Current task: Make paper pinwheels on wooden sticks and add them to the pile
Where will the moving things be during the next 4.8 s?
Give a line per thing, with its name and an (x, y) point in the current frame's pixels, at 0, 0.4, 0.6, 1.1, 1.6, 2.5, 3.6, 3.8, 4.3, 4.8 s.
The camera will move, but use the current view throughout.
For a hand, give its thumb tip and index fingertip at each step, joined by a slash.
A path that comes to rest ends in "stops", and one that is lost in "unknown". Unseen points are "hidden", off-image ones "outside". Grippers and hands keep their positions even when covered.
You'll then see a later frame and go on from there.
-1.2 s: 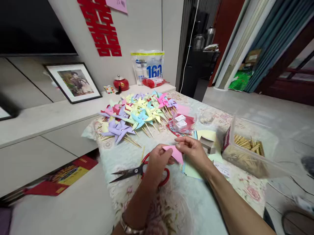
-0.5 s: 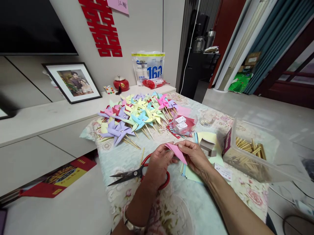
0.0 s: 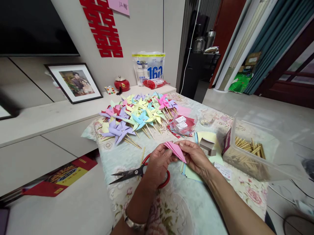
pink paper square for pinwheel: (176, 151) (175, 152) (174, 153) (174, 154) (166, 152) (169, 151) (173, 145) (172, 145) (177, 155) (177, 145)
left hand: (174, 149)/(173, 145) (173, 151)/(172, 147) (172, 152)/(170, 147) (173, 153)/(170, 147) (165, 151)/(164, 147) (167, 149)/(165, 149) (172, 149)/(170, 142) (171, 148)/(170, 143) (176, 153)/(176, 149) (173, 149)/(173, 147)
right hand: (178, 144)/(176, 145) (177, 145)/(175, 146) (176, 145)/(174, 146) (175, 146)/(173, 147) (168, 164)/(168, 137) (176, 148)/(170, 146) (179, 143)/(179, 141) (178, 147)/(177, 145) (179, 150)/(179, 141) (182, 141)/(185, 135)

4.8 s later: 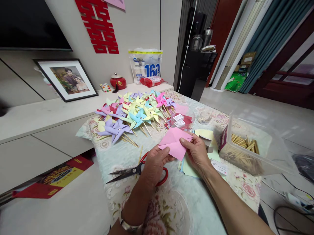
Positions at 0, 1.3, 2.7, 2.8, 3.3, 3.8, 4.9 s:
pink paper square for pinwheel: (175, 142) (170, 149) (166, 147) (165, 145) (176, 147) (180, 167) (169, 150)
left hand: (171, 146)/(171, 144) (170, 148)/(169, 138) (168, 146)/(166, 136) (166, 144)/(163, 135) (166, 144)/(172, 142) (178, 159)/(175, 151) (172, 149)/(169, 143)
right hand: (180, 139)/(183, 133) (180, 140)/(178, 138) (175, 146)/(172, 139) (173, 150)/(169, 141) (181, 140)/(182, 130) (177, 150)/(174, 137) (176, 148)/(177, 131)

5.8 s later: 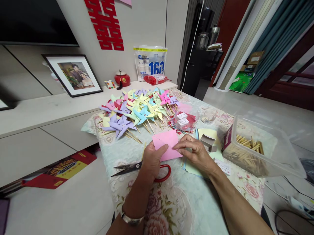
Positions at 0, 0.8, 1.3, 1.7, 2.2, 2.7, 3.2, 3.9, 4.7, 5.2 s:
pink paper square for pinwheel: (167, 145) (167, 146) (168, 146) (168, 146) (169, 146) (175, 151) (178, 154) (179, 156) (175, 142) (171, 143)
left hand: (170, 145)/(166, 139) (172, 148)/(169, 143) (172, 147)/(170, 145) (173, 149)/(170, 144) (172, 149)/(170, 144) (176, 154)/(174, 143) (179, 157)/(177, 145) (178, 160)/(178, 149) (179, 147)/(175, 140) (173, 145)/(171, 140)
right hand: (178, 150)/(172, 149) (178, 151)/(178, 153) (179, 150)/(178, 153) (179, 150)/(178, 153) (179, 151)/(178, 153) (183, 144)/(182, 127) (181, 152)/(180, 129) (184, 158)/(174, 138) (177, 144)/(181, 129) (176, 145)/(176, 132)

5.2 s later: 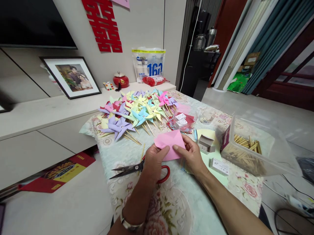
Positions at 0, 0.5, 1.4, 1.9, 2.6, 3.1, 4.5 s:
pink paper square for pinwheel: (170, 144) (165, 143) (165, 144) (168, 145) (170, 146) (170, 146) (178, 152)
left hand: (171, 146)/(170, 140) (166, 143)/(163, 139) (168, 146)/(165, 142) (171, 148)/(169, 144) (175, 151)/(172, 148) (174, 151)/(173, 149) (175, 157)/(177, 154)
right hand: (174, 146)/(174, 133) (179, 146)/(177, 135) (174, 153)/(172, 155) (175, 152)/(174, 155) (178, 151)/(177, 156) (177, 152)/(177, 156) (181, 155)/(174, 136)

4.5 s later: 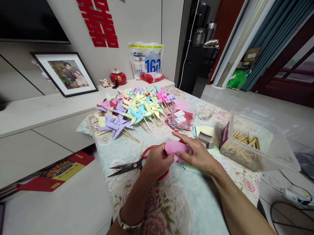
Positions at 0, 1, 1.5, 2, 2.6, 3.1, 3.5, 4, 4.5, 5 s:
pink paper square for pinwheel: (176, 149) (174, 143) (167, 143) (164, 143) (164, 145) (164, 145) (164, 146) (165, 148) stops
left hand: (174, 154)/(176, 151) (177, 147)/(175, 142) (169, 142)/(169, 140) (165, 142)/(164, 139) (167, 144)/(167, 141) (168, 145)/(168, 143) (168, 145)/(167, 145) (169, 147)/(168, 149) stops
right hand: (180, 152)/(172, 133) (175, 143)/(178, 124) (176, 142)/(176, 127) (175, 146)/(169, 145) (172, 150)/(167, 150) (173, 150)/(167, 151) (171, 152)/(170, 154) (173, 150)/(174, 153) stops

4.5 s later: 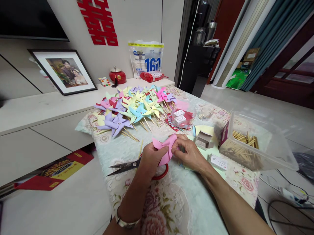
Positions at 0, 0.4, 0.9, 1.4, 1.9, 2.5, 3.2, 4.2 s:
pink paper square for pinwheel: (165, 148) (166, 148) (165, 147) (173, 155) (173, 156) (173, 142) (166, 144) (164, 144)
left hand: (169, 147)/(167, 149) (169, 147)/(167, 149) (170, 147)/(167, 149) (174, 156)/(171, 157) (175, 156)/(173, 156) (177, 146)/(175, 139) (168, 143)/(169, 139) (167, 144)/(168, 142)
right hand: (174, 150)/(175, 153) (174, 151)/(176, 154) (174, 147)/(175, 148) (176, 155)/(172, 129) (180, 158)/(169, 134) (176, 142)/(179, 124) (178, 144)/(175, 133) (176, 152)/(170, 151)

